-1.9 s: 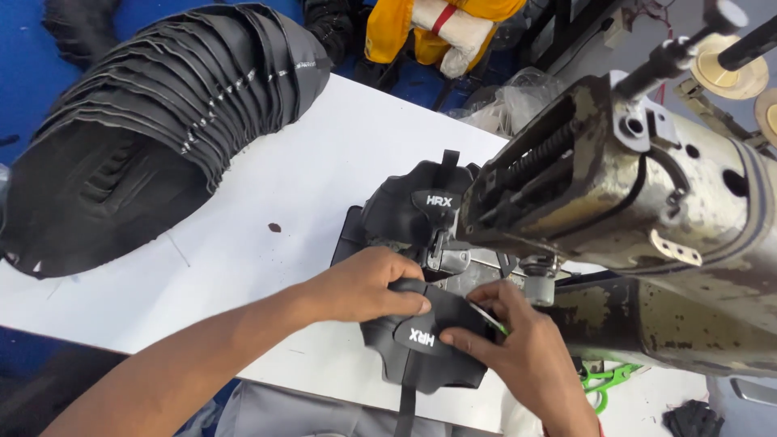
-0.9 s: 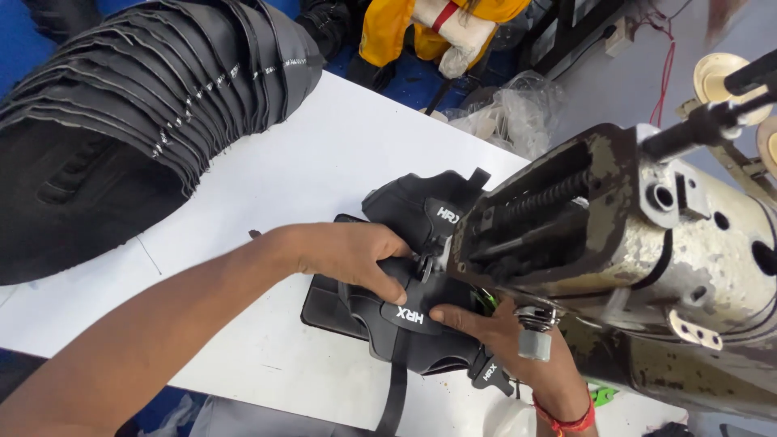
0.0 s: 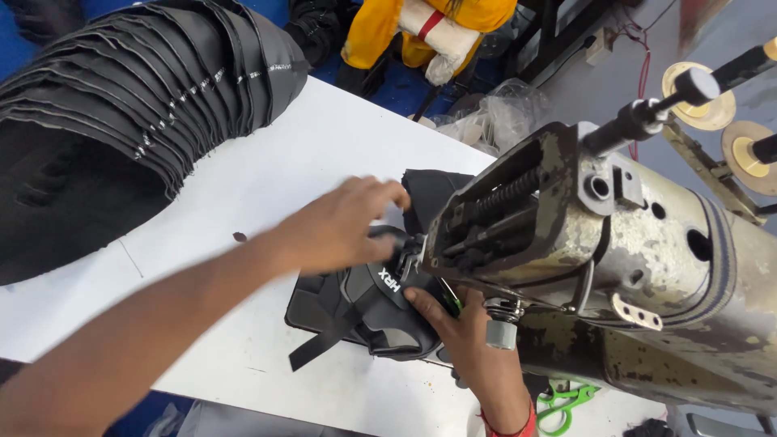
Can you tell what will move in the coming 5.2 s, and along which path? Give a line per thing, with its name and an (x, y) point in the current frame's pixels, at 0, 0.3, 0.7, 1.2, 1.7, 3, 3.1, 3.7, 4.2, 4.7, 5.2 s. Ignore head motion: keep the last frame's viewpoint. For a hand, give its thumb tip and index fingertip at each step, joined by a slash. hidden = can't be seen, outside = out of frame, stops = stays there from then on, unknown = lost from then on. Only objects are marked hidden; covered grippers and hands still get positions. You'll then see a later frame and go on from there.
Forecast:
black HRX shoe upper: (388, 297) (381, 301) (383, 306) (395, 309) (391, 298) (394, 276) (395, 282) (385, 303) (376, 350) (376, 350) (402, 312)
black HRX shoe upper: (431, 197) (431, 197) (431, 197) (431, 197) (431, 197) (369, 184) (353, 198) (387, 188) (336, 218) (332, 172) (384, 74)
green-handled thread snips: (453, 297) (450, 296) (452, 300) (461, 305) (449, 302) hidden hidden hidden (457, 378) (479, 355) (494, 339)
left hand: (384, 252)/(391, 224) (370, 268)/(362, 215) (376, 293)/(384, 237) (395, 293)/(389, 229) (391, 275)/(412, 223) (397, 306)/(369, 252) (364, 287)/(365, 282) (346, 281)/(334, 316) (329, 240)/(302, 219) (303, 275)/(254, 270) (376, 324)/(388, 250)
right hand: (415, 311)/(427, 286) (410, 295)/(435, 291) (410, 295)/(438, 285) (436, 298)/(447, 291) (433, 285)/(447, 293) (433, 247)/(437, 228) (441, 253)/(445, 237) (538, 312)/(509, 317) (430, 365)/(462, 352) (360, 268)/(394, 274) (479, 343)/(473, 324)

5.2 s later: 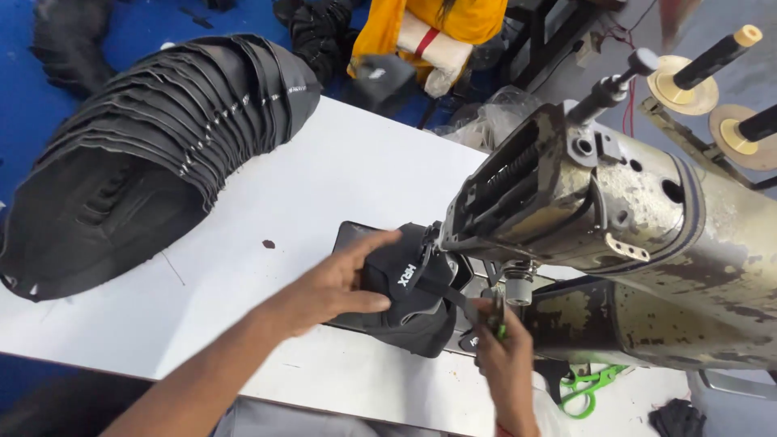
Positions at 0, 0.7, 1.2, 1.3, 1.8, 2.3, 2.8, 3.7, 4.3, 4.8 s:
green-handled thread snips: (498, 318) (466, 290) (470, 298) (468, 296) (471, 287) (469, 282) (467, 279) (488, 291) (486, 289) (487, 302)
left hand: (387, 300)/(393, 237) (411, 269)/(396, 272) (408, 282)/(398, 277) (407, 273)/(395, 273) (406, 277)/(396, 274) (405, 284)/(395, 271) (407, 282)/(394, 271) stops
right hand: (484, 323)/(478, 306) (430, 295)/(438, 293) (438, 315)/(437, 306) (430, 316)/(436, 307) (435, 292)/(447, 291) (434, 283)/(438, 287) (432, 284)/(434, 289) (448, 288)/(450, 282) (447, 288)/(451, 286) (470, 282)/(465, 273)

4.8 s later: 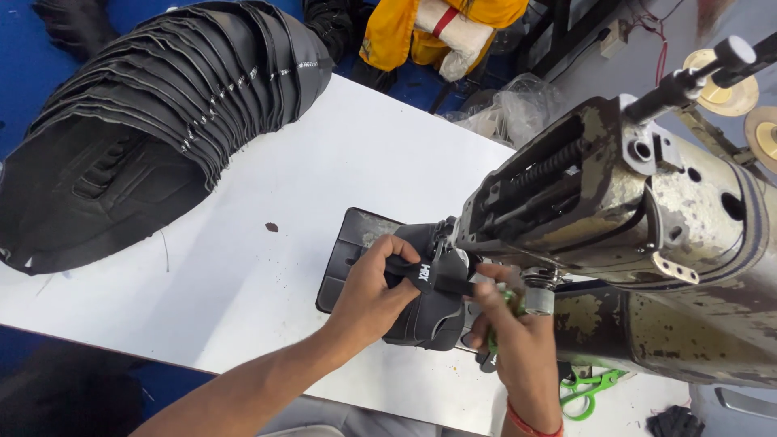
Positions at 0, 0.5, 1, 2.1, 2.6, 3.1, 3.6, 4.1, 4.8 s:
black HRX shoe upper: (427, 286) (419, 284) (416, 277) (415, 258) (420, 255) (420, 232) (421, 237) (393, 260) (412, 263)
green-handled thread snips: (504, 303) (490, 284) (479, 288) (474, 295) (437, 343) (452, 306) (459, 317) (441, 335) (453, 322)
left hand: (425, 278)/(412, 263) (404, 269)/(401, 242) (416, 268)/(415, 260) (419, 271)/(427, 234) (418, 269)/(415, 215) (431, 246)/(425, 199) (416, 218)/(411, 232) (396, 290)/(413, 321) (418, 255)/(419, 219)
right hand: (486, 283)/(481, 271) (447, 280)/(456, 259) (438, 278)/(457, 260) (449, 278)/(477, 265) (421, 319)/(436, 289) (444, 292)/(453, 258) (447, 299)/(459, 266) (452, 324)/(443, 280) (459, 301)/(450, 273)

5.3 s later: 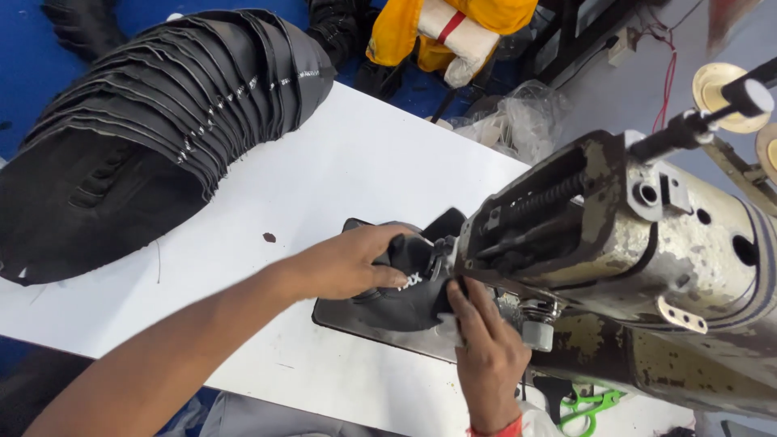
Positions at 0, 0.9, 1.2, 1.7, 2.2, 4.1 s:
black HRX shoe upper: (410, 277) (414, 246) (409, 232) (426, 232) stops
black HRX shoe upper: hidden hidden hidden hidden (119, 227) (457, 434)
green-handled thread snips: (457, 331) (461, 320) (475, 349) (521, 340) (538, 341) hidden
left hand: (407, 285)/(421, 248) (439, 240)/(470, 227) (444, 221)/(476, 209) (313, 176)/(321, 132) (67, 252)/(1, 243) (441, 428)/(440, 387)
right hand: (459, 304)/(454, 281) (466, 306)/(465, 276) (461, 319)/(466, 300) (508, 328)/(519, 327) (521, 333)/(533, 321) unknown

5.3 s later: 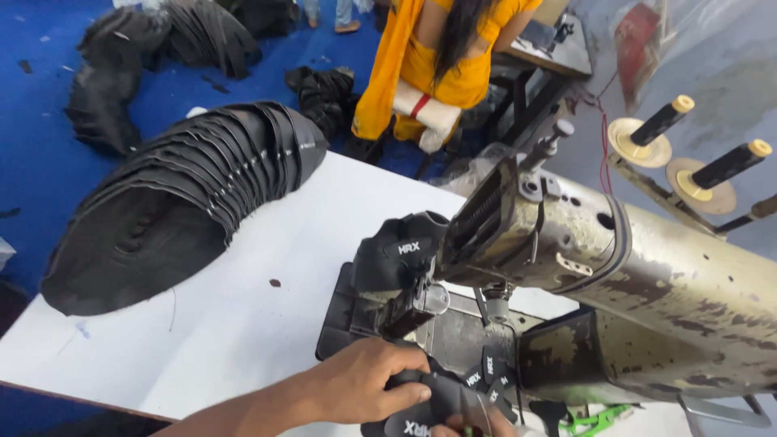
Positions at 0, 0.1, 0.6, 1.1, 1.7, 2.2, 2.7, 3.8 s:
black HRX shoe upper: (427, 407) (426, 406) (423, 400) (421, 398) (415, 399) (406, 398) stops
green-handled thread snips: (474, 420) (500, 407) (469, 398) (471, 404) (460, 400) (453, 392) (454, 383) (456, 374)
left hand: (425, 396)/(420, 380) (426, 401)/(421, 385) (427, 399)/(422, 392) (423, 396)/(421, 383) (417, 396)/(408, 385) (404, 386)/(396, 379) (406, 381)/(399, 373) (403, 375)/(398, 361)
right hand: (451, 407)/(474, 397) (453, 402)/(474, 384) (429, 416)/(456, 381) (428, 419)/(454, 375) (424, 421)/(453, 382) (411, 417)/(444, 383) (410, 409)/(450, 380) (412, 396)/(444, 365)

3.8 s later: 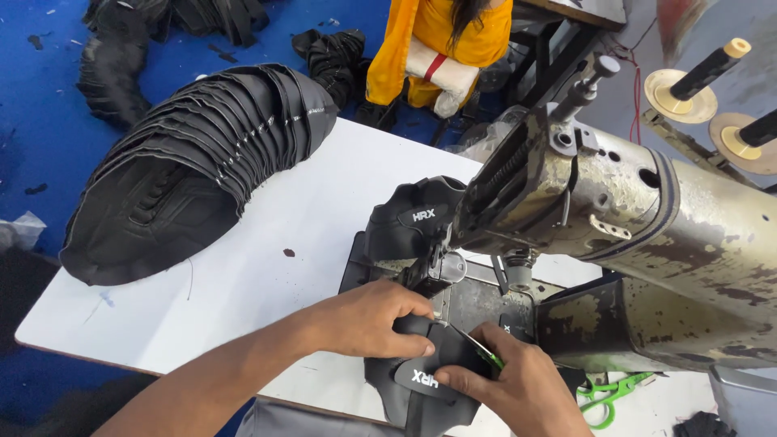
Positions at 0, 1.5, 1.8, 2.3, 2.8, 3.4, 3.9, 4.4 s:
black HRX shoe upper: (425, 374) (427, 355) (435, 364) (432, 368) (428, 366) (425, 356) (421, 335) (423, 291)
green-handled thread snips: (481, 350) (539, 352) (500, 345) (493, 350) (493, 347) (488, 334) (484, 321) (478, 260)
left hand: (428, 351)/(421, 336) (425, 329)/(418, 324) (437, 338)/(433, 329) (432, 344)/(423, 337) (428, 343)/(427, 328) (423, 333)/(422, 318) (419, 310)/(412, 306) (418, 265)/(415, 271)
right hand: (436, 372)/(468, 341) (509, 353)/(507, 319) (460, 363)/(479, 330) (442, 377)/(479, 339) (440, 372)/(480, 339) (441, 359)/(472, 336) (437, 334)/(469, 315) (438, 279)/(450, 242)

